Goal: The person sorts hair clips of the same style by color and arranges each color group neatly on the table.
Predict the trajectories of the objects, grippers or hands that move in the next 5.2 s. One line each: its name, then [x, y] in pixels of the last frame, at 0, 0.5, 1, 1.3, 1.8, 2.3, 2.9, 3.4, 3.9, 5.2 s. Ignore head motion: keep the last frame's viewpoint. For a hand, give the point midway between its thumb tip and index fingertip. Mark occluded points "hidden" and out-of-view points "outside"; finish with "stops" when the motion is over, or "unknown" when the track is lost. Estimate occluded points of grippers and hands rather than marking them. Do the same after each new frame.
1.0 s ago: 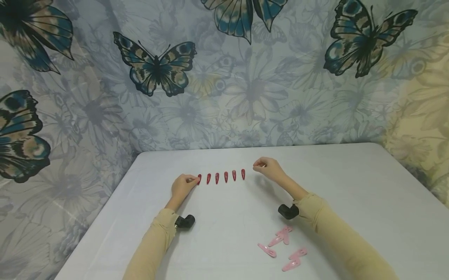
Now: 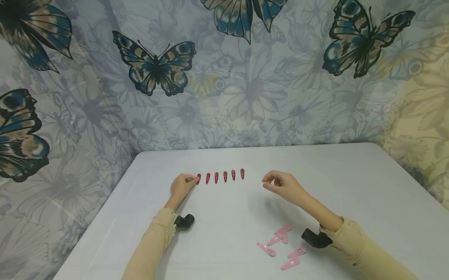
left hand: [203, 180] [203, 179] [204, 179] [203, 176] [221, 178] [253, 206] [276, 240] [278, 249] [278, 249] [275, 245]
right hand: [270, 185] [278, 201] [289, 223] [293, 231] [295, 231] [294, 233] [291, 234] [285, 238] stops

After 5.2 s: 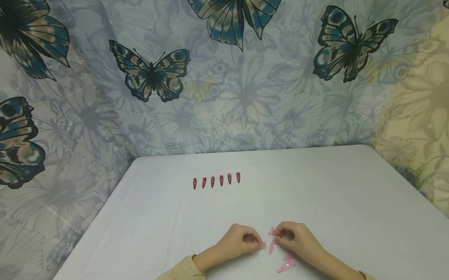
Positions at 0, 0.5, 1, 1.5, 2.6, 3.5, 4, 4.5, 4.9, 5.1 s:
pink snap hair clip: [262, 245] [256, 241] [251, 235] [241, 226] [201, 205] [192, 201] stops
left hand: [269, 247] [264, 239] [260, 231] [248, 223] [206, 204] [197, 200] stops

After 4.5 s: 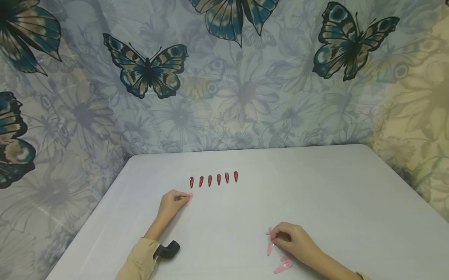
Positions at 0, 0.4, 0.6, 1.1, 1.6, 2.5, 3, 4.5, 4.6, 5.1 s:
pink snap hair clip: [270, 247] [270, 246] [271, 247] [270, 246] [271, 241] [276, 235] [270, 226] [223, 193] [221, 193] [210, 195]
right hand: [279, 243] [278, 240] [278, 240] [277, 239] [278, 236] [280, 231] [275, 219] [226, 190] [224, 189] [215, 192]

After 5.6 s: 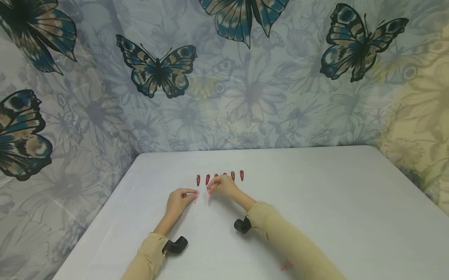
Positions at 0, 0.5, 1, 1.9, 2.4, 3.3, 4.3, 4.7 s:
right hand: [214, 191] [212, 193] [211, 193] [210, 194] [211, 193] [210, 193] [221, 184] [236, 189]

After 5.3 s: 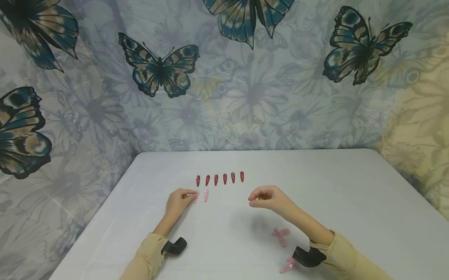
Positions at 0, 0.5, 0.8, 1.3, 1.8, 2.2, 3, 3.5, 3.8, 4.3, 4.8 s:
right hand: [256, 204] [279, 218] [286, 229] [288, 235] [286, 238] [286, 239] [285, 239] [288, 242] [287, 239] stops

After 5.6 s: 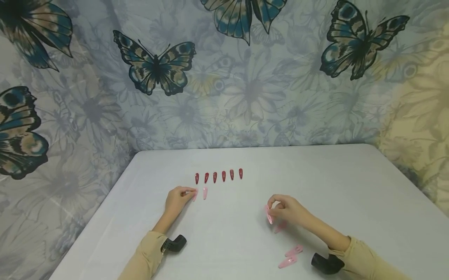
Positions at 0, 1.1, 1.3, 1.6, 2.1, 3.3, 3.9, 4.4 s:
pink snap hair clip: [269, 215] [236, 192] [231, 190] [226, 190] [220, 189] [214, 191] stops
right hand: [274, 213] [243, 191] [239, 189] [233, 188] [228, 187] [221, 191] stops

